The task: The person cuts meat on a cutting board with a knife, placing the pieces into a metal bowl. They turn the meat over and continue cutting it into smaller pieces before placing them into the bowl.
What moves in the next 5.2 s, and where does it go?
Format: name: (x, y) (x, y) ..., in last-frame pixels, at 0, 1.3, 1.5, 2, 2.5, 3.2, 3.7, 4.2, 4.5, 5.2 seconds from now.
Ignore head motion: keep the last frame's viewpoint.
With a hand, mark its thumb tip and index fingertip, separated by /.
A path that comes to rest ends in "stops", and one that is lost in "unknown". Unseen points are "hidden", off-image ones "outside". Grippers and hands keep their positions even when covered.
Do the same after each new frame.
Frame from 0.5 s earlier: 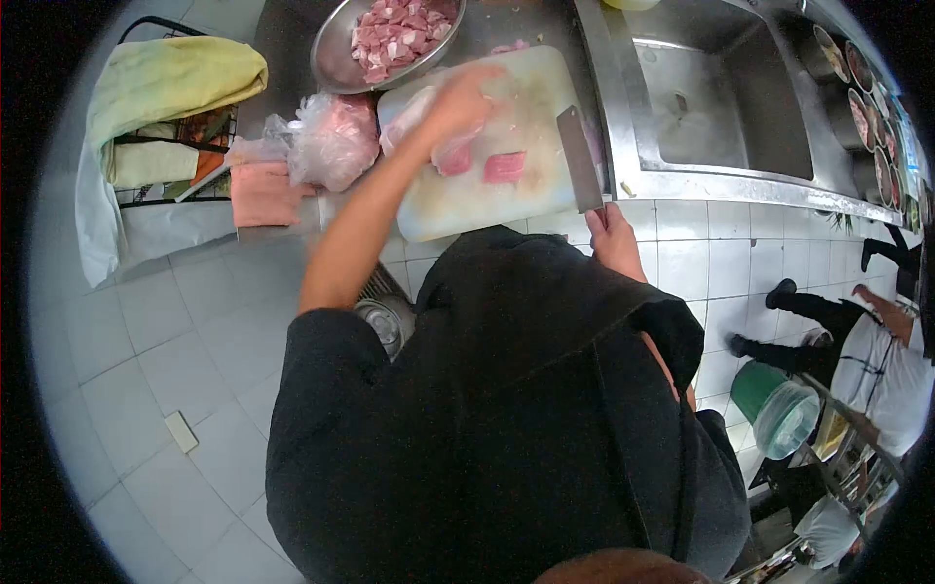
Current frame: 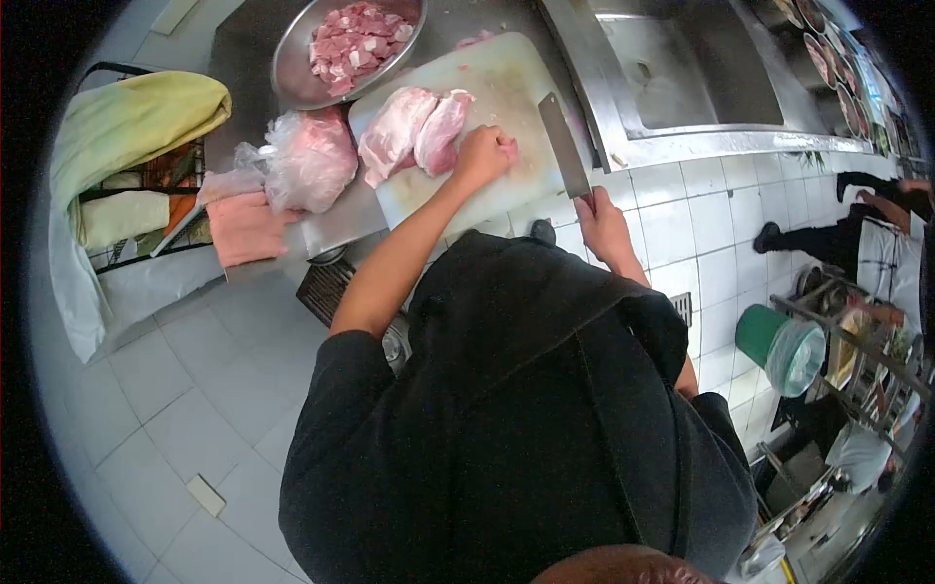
steel cleaver knife: (565, 149) (529, 132) (502, 86) (583, 111) (553, 184) (499, 110) (568, 142) (568, 144) (568, 146) (529, 160)
small pink meat piece: (508, 149) (515, 137) (515, 141) (521, 128) (516, 113) (516, 113) (516, 113) (516, 113) (522, 119) (506, 145)
left hand: (511, 151)/(504, 141) (520, 139)/(517, 135) (521, 143)/(519, 136) (527, 133)/(535, 119) (513, 166)/(510, 151) (509, 166)/(507, 158) (514, 145)/(513, 140) (482, 84)/(489, 58) (516, 130)/(523, 113) (511, 146)/(509, 143)
right hand: (579, 202)/(587, 201) (548, 182)/(562, 177) (520, 126)/(537, 123) (594, 176)/(602, 180) (577, 243)/(588, 240) (519, 155)/(534, 153) (573, 194)/(580, 199) (572, 197)/(583, 199) (575, 197)/(584, 199) (547, 212)/(561, 211)

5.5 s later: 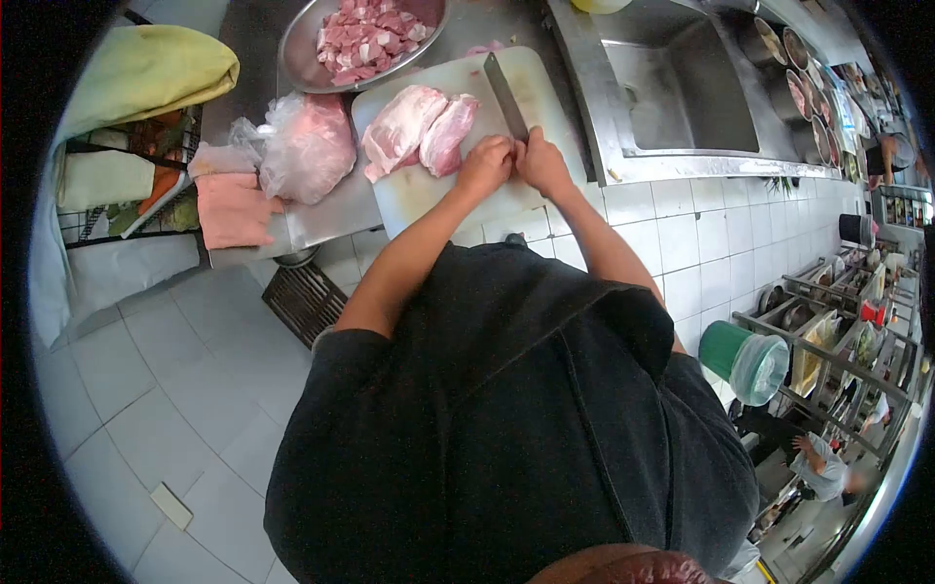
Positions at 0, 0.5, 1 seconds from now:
steel cleaver knife: (507, 99) (569, 125) (575, 160)
left hand: (510, 156)/(513, 153) (517, 151)/(519, 145) (531, 117)/(532, 112)
right hand: (518, 141)/(532, 142) (569, 174)/(572, 181) (569, 209)/(579, 208)

